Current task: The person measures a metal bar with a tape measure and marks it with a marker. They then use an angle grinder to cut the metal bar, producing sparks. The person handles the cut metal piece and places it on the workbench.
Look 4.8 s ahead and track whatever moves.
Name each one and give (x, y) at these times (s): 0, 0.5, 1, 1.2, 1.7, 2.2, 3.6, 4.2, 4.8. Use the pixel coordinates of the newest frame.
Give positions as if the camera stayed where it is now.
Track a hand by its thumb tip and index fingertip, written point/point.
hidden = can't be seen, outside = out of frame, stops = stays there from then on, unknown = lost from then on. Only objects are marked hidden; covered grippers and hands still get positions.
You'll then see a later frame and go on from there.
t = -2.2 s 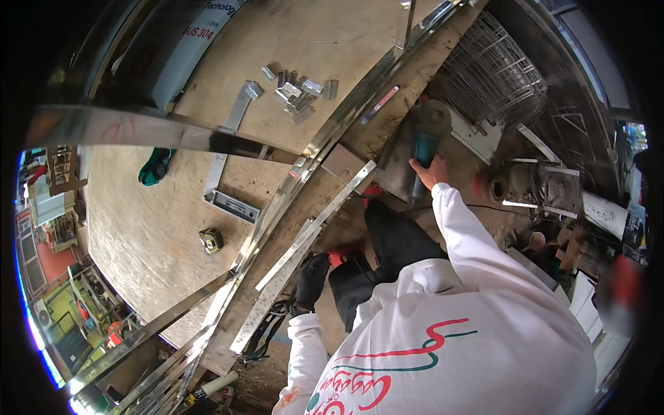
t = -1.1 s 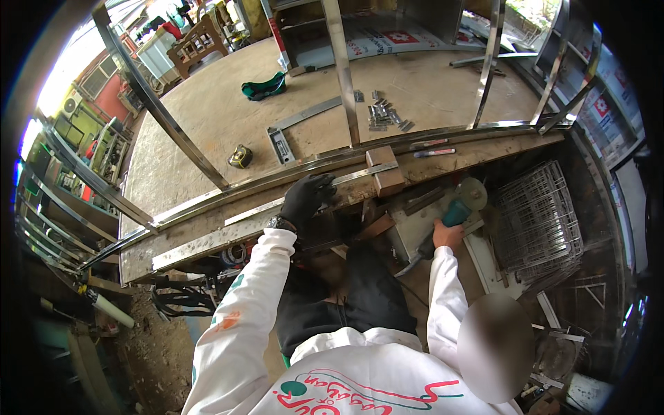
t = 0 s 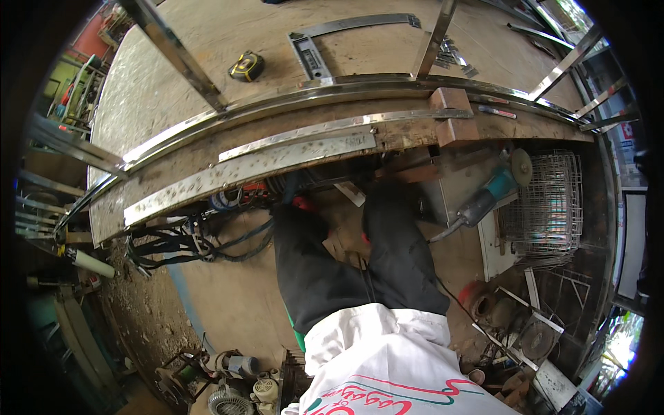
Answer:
yellow and black tape measure: (247, 67) (247, 67) (247, 67) (247, 67) (247, 67) (247, 67) hidden (390, 208) (327, 138)
left hand: (323, 354)/(326, 355) (317, 344)/(321, 346) (274, 308)/(277, 309) (270, 248)/(272, 243) (343, 252)/(340, 243) (346, 251)/(344, 246) (221, 60)/(202, 60) (395, 242)/(405, 176) (351, 155)/(351, 114)
right hand: (426, 358)/(428, 356) (422, 362)/(422, 361) (440, 309)/(437, 306) (432, 253)/(437, 241) (377, 250)/(381, 231) (382, 246)/(385, 234) (385, 239)/(387, 231) (406, 211)/(410, 198) (495, 117)/(490, 114)

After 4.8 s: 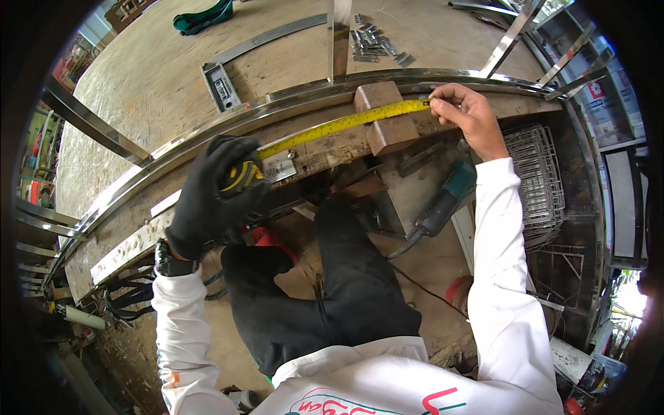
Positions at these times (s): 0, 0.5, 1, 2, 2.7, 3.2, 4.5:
yellow and black tape measure: (240, 175) (213, 186) stops
white marker pen: hidden hidden hidden (454, 102) (447, 110) (490, 121) (424, 115)
left hand: (262, 191)/(254, 144) (229, 197)/(224, 155) (225, 200)/(222, 158) (220, 200)/(221, 158) (224, 201)/(222, 158) (222, 199)/(222, 158) (218, 200)/(219, 159)
right hand: (434, 103)/(429, 101) (405, 107)/(405, 106) (402, 111)/(401, 100) (437, 109)/(439, 100) (436, 120)/(438, 107) (479, 108)/(466, 100) (394, 121)/(396, 114)

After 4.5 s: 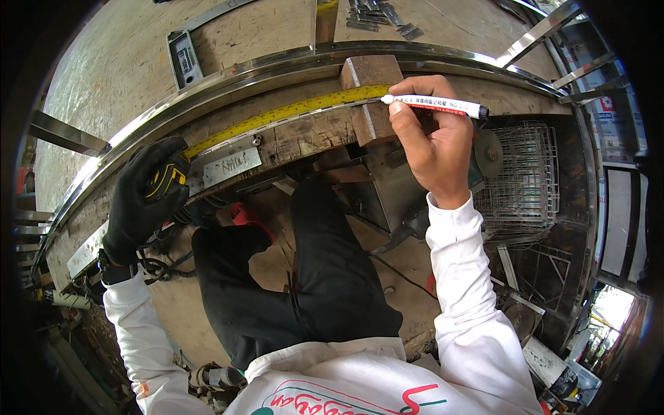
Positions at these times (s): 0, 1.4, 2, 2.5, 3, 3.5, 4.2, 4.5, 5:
yellow and black tape measure: (166, 178) (137, 74) (132, 87) stops
white marker pen: (436, 105) (459, 202) (437, 133) (376, 107) (421, 106) (448, 104) (492, 154) (491, 155) (496, 163)
steel try square: (202, 20) (202, 20) (218, 19) outside (79, 90) (338, 146) (410, 109) (417, 107) (417, 104)
narrow metal bar with holes: (270, 126) (270, 126) (270, 126) (240, 133) (258, 126) (260, 124) (355, 131) (360, 131) (330, 134)
left hand: (177, 192)/(178, 143) (159, 56)/(128, 51) (192, 58)/(166, 62) (138, 42)/(144, 27) (99, 168)/(102, 139) (314, 263)/(348, 252) (392, 198)/(413, 151) (395, 186)/(417, 142) (394, 191)/(420, 143)
right hand: (393, 106)/(396, 96) (441, 189)/(438, 176) (409, 125)/(422, 90) (361, 109)/(356, 78) (403, 98)/(409, 77) (422, 93)/(425, 81) (469, 134)/(471, 123) (469, 135)/(469, 125) (475, 137)/(475, 129)

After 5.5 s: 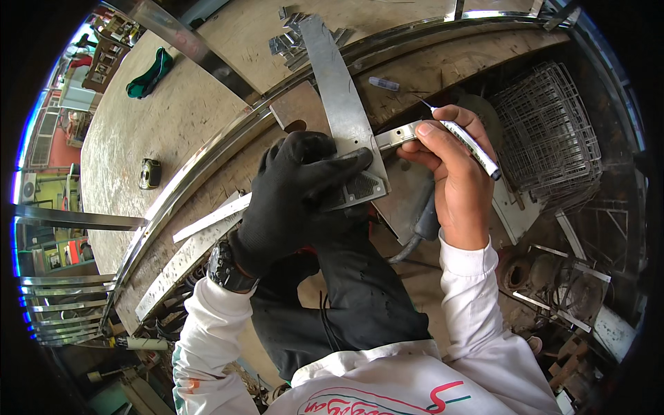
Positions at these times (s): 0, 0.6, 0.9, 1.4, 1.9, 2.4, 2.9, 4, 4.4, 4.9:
white marker pen: (469, 146) (471, 143) (472, 143) (474, 145) (472, 143) (435, 203) (427, 207) (438, 217) (435, 199) (451, 220)
narrow metal bar with holes: (296, 171) (299, 175) (295, 181) (295, 183) (295, 183) (300, 178) (299, 181) (302, 184) (300, 179) (303, 177)
left hand: (347, 214)/(359, 156) (346, 222)/(361, 167) (345, 221)/(363, 171) (349, 230)/(362, 174) (347, 224)/(360, 174) (347, 224)/(349, 189) (348, 222)/(355, 183) (346, 227)/(352, 194) (348, 220)/(348, 190) (344, 220)/(357, 185)
right hand: (426, 125)/(434, 111) (432, 132)/(442, 107) (436, 134)/(447, 105) (440, 136)/(450, 107) (442, 132)/(448, 106) (416, 204)/(423, 166) (407, 207)/(408, 177) (413, 212)/(413, 187) (407, 195)/(407, 170) (429, 211)/(429, 186)

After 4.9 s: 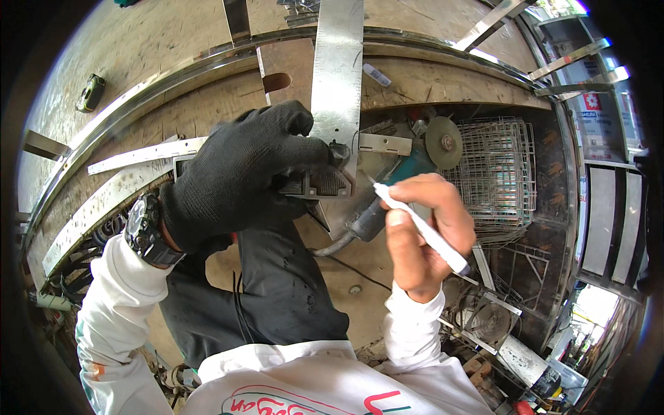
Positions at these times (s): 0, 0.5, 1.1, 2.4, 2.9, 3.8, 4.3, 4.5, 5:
white marker pen: (420, 226) (438, 149) (405, 99) (302, 285) (314, 324) (288, 339) (392, 23) (351, 7) (345, 22)
translucent marker cap: (377, 75) (377, 75) (377, 75) (245, 273) (219, 297) (255, 342) (345, 22) (337, 23) (319, 24)
steel try square: (336, 99) (321, 91) (103, 118) outside stops
narrow metal bar with holes: (254, 140) (241, 130) (236, 105) (218, 94) (218, 94) (218, 94) (218, 94) (226, 96) (221, 106)
left hand: (292, 199)/(321, 164) (273, 166)/(303, 111) (63, 254)/(52, 231) (231, 305)/(237, 277) (202, 339)/(199, 312) (232, 352)/(245, 346) (215, 176)/(196, 121) (206, 112)/(204, 76) (204, 124)/(206, 100)
right hand: (400, 212)/(406, 187) (406, 121)/(418, 109) (394, 85)/(406, 71) (256, 317)/(254, 304) (314, 372)/(249, 368) (265, 364)/(279, 355) outside/(366, 20) outside (393, 170)/(413, 177)

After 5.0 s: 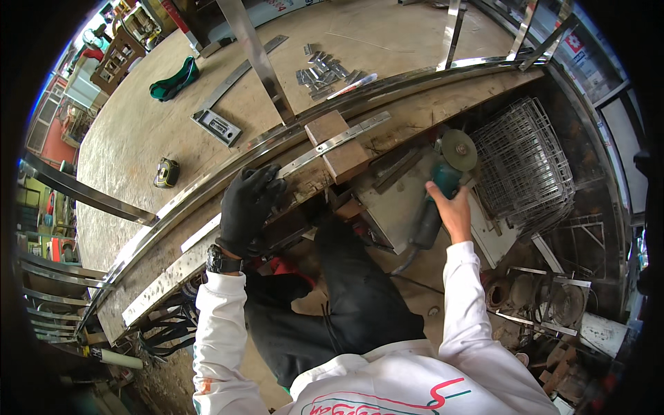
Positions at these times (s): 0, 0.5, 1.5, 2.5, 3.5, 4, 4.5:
teal angle grinder: (444, 185) (467, 197) (470, 233) (455, 205) (438, 195) (446, 201) (452, 209)
narrow metal bar with holes: (288, 169) (284, 169) (284, 169) (293, 170) (295, 174) (297, 188) (296, 201)
left hand: (281, 184)/(277, 166) (303, 180)/(289, 153) (454, 314)/(461, 293) (325, 162)/(322, 158) (326, 163)/(328, 168) (338, 172)/(334, 182) (336, 186)/(331, 195)
right hand: (431, 187)/(450, 188) (458, 209)/(465, 191) (483, 221)/(460, 218) (438, 216)/(458, 160) (422, 207)/(436, 152) (427, 215)/(441, 159) (429, 210)/(438, 166)

